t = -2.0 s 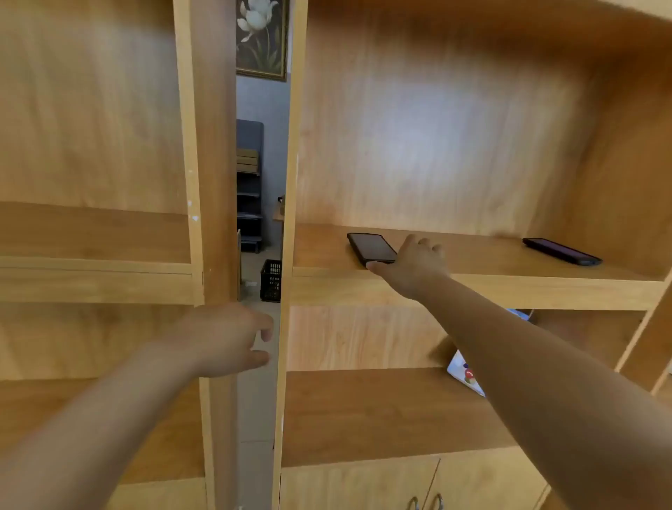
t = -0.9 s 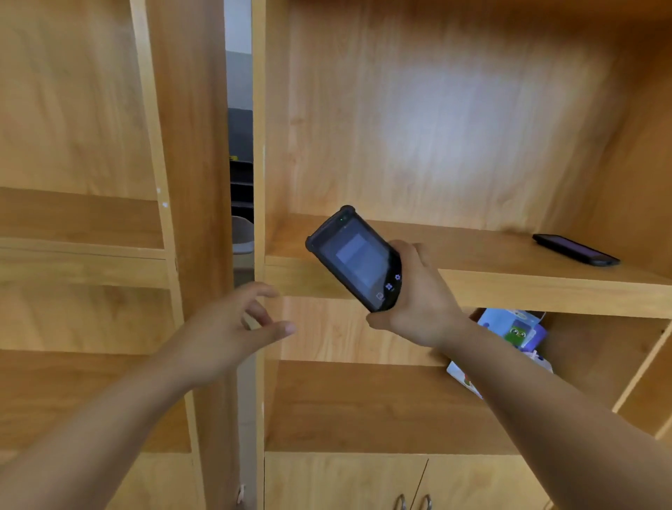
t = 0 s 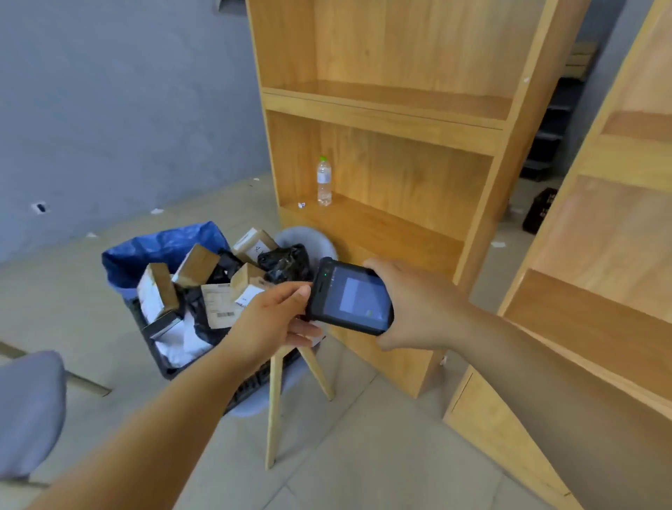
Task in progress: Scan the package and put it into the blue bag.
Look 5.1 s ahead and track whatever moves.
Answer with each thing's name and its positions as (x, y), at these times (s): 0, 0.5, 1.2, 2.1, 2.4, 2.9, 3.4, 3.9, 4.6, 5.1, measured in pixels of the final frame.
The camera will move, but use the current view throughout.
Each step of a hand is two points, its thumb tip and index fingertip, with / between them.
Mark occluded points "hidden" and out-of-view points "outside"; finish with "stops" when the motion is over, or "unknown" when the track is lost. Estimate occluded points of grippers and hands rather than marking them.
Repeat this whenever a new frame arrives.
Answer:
black handheld scanner: (352, 298) (218, 367) (198, 272) (187, 284) (181, 280) (127, 234) (121, 246) (95, 260) stops
flat brown taped box: (158, 292) (158, 292) (158, 292) (159, 299) (155, 287) (127, 236) (128, 236) (108, 247) (105, 247) (113, 244)
left hand: (304, 290)/(321, 292) (85, 444)/(78, 451) (120, 295)/(121, 301) (145, 298)/(164, 278) (139, 289)/(154, 275) (113, 242)/(120, 234) (118, 245)/(122, 235) (103, 255)/(106, 244) (101, 255)/(102, 245) (109, 254)/(108, 244)
right hand: (376, 341)/(361, 268) (223, 411)/(241, 360) (188, 295)/(215, 264) (168, 303)/(208, 285) (161, 298)/(197, 283) (110, 251)/(141, 237) (111, 262)/(135, 244) (89, 278)/(107, 258) (87, 276)/(108, 255) (86, 275)/(115, 259)

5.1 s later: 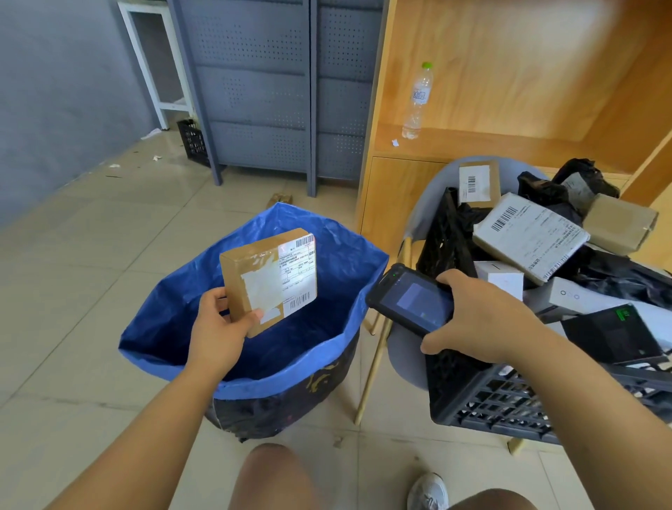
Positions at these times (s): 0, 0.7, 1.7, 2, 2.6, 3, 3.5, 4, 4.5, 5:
black handheld scanner: (413, 301) (401, 325) (390, 308) (419, 280) (661, 263) (646, 244) outside (580, 249) (453, 291) (446, 288)
flat brown taped box: (270, 281) (262, 275) (254, 296) (279, 331) hidden hidden hidden hidden hidden hidden
brown box with large white label: (530, 237) (530, 237) (530, 237) (530, 237) (530, 237) (528, 241) (574, 245) (443, 219) (334, 249) (316, 267)
left hand: (259, 310)/(234, 291) (258, 299)/(231, 290) (253, 302)/(222, 301) (292, 288)/(284, 287) (490, 245)/(463, 226) (518, 237)/(502, 225) (550, 250)/(542, 219) (432, 232)/(404, 195) (333, 257)/(302, 225) (311, 257)/(284, 243)
right hand: (420, 346)/(431, 281) (415, 367)/(422, 318) (400, 346)/(409, 298) (423, 319)/(440, 263) (643, 311)/outside (635, 285)/outside (659, 295)/outside (560, 301)/(618, 233) (468, 339)/(474, 261) (455, 334)/(470, 267)

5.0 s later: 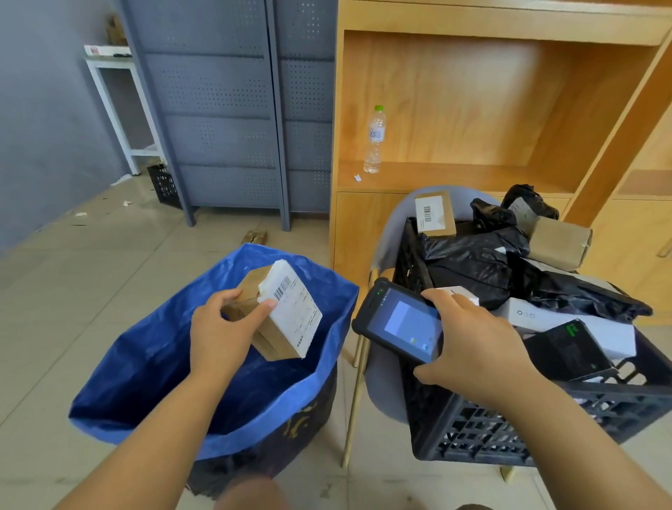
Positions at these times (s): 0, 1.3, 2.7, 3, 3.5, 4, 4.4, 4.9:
black handheld scanner: (400, 322) (607, 323) (533, 337) (528, 341) (447, 316) (460, 320) (624, 338) outside
white box with shipping label: (460, 295) (461, 346) (410, 276) (401, 273) (305, 300) (218, 399) (218, 399) hidden
left hand: (269, 301)/(242, 288) (484, 304)/(464, 304) (398, 289)/(381, 261) (392, 286)/(373, 256) (276, 307)/(261, 298) (316, 338)/(310, 333) (498, 333)/(493, 325) (535, 358)/(515, 341)
right hand: (412, 369)/(421, 300) (599, 368)/(649, 311) (542, 386)/(555, 303) (541, 389)/(552, 303) (449, 369)/(474, 296) (454, 370)/(491, 301) (600, 388)/outside outside

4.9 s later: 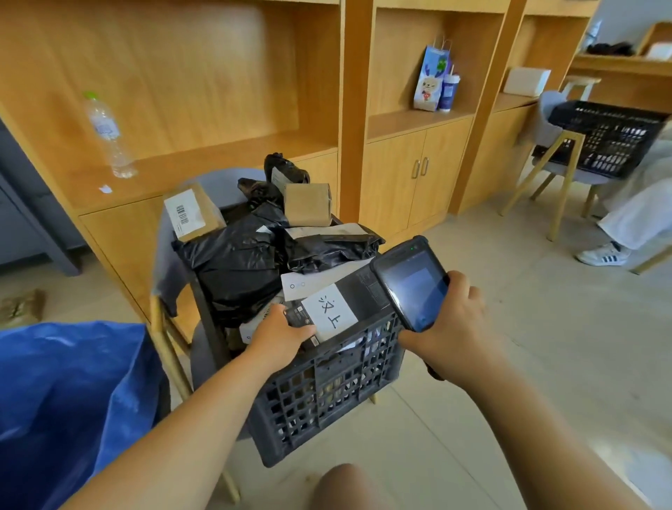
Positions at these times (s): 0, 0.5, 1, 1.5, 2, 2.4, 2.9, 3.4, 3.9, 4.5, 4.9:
black handheld scanner: (413, 283) (391, 288) (384, 306) (279, 347) (159, 413) (128, 421) (204, 369) (377, 273) (408, 260) (407, 291) (417, 297)
flat black box with green marks: (338, 306) (313, 304) (295, 323) (123, 347) outside outside hidden hidden hidden hidden hidden
black plastic mailer with label: (331, 245) (331, 245) (331, 245) (331, 245) (331, 245) (331, 245) (331, 245) (331, 245) (330, 240) (325, 276) (331, 286)
left hand: (312, 325)/(295, 316) (264, 308)/(266, 282) (257, 328)/(246, 298) (125, 383)/(77, 355) outside outside (67, 420)/(62, 423) (282, 281)/(274, 271) (293, 254)/(294, 256) (280, 274)/(280, 295) (304, 296)/(305, 305)
right hand: (397, 331)/(438, 281) (375, 337)/(417, 295) (372, 356)/(409, 301) (292, 405)/(305, 325) (191, 458)/(175, 363) (158, 470)/(145, 369) (220, 420)/(221, 330) (377, 316)/(401, 258) (406, 296)/(430, 249) (403, 338)/(429, 278) (414, 344)/(441, 282)

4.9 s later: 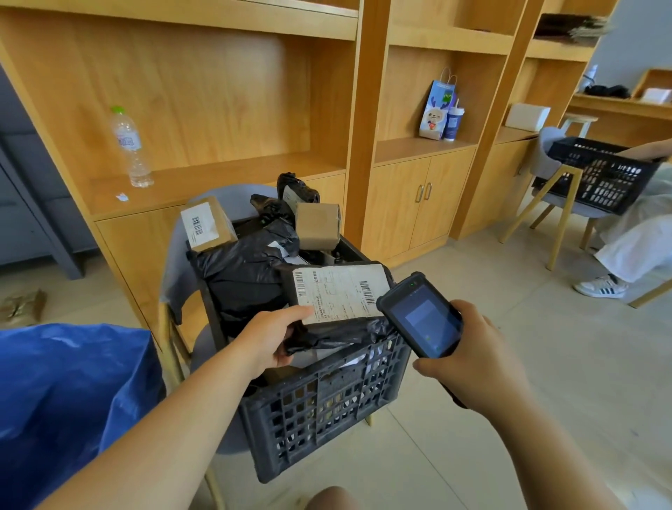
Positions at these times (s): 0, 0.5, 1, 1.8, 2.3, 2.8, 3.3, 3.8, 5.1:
black handheld scanner: (421, 317) (352, 326) (276, 364) (152, 409) (138, 418) (296, 354) (414, 307) (417, 302) (406, 316)
black plastic mailer with label: (338, 302) (227, 296) (105, 327) outside outside hidden hidden hidden hidden
left hand: (313, 310)/(312, 319) (193, 317)/(184, 308) (82, 359)/(44, 349) outside outside (155, 371)/(158, 375) (305, 318)/(295, 279) (310, 305)/(300, 280) (295, 335)/(312, 329)
right hand: (417, 362)/(444, 304) (352, 375)/(373, 308) (287, 412)/(297, 337) (172, 462)/(178, 367) (158, 471)/(163, 380) (300, 409)/(317, 326) (413, 348)/(436, 300) (416, 340)/(439, 294) (398, 358)/(428, 305)

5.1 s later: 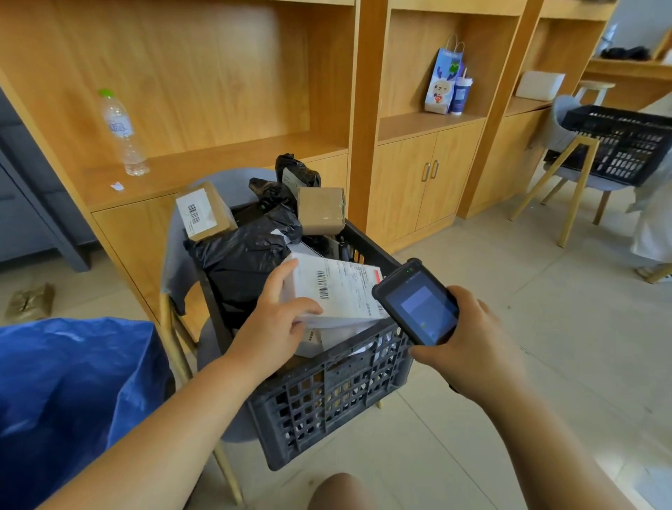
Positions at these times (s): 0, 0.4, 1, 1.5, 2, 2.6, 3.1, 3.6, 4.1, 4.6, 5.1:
black handheld scanner: (417, 303) (420, 305) (422, 311) (360, 337) (230, 363) (230, 363) (401, 308) (436, 305) (431, 309) (423, 316) (405, 318)
white box with circle marks and red-cornered label: (333, 289) (346, 300) (334, 274) (246, 261) (55, 381) (76, 420) (91, 447) stops
small white box with barcode label: (341, 336) (341, 336) (341, 336) (341, 336) (341, 336) (341, 336) (341, 336) (353, 318) (326, 296) (311, 304) (300, 301)
left hand: (299, 325)/(317, 319) (332, 295)/(306, 296) (322, 298)/(312, 288) (228, 299)/(211, 280) outside (30, 444)/(33, 449) (295, 312)/(290, 310) (344, 316)/(320, 297) (294, 306)/(308, 269) (303, 302)/(309, 296) (286, 314)/(277, 304)
right hand: (409, 348)/(440, 291) (414, 349)/(442, 294) (422, 357)/(444, 301) (373, 390)/(378, 308) (237, 422)/(250, 326) (238, 426)/(248, 336) (402, 356)/(423, 295) (432, 347)/(457, 293) (428, 354)/(453, 297) (422, 364)/(445, 303) (407, 368)/(429, 298)

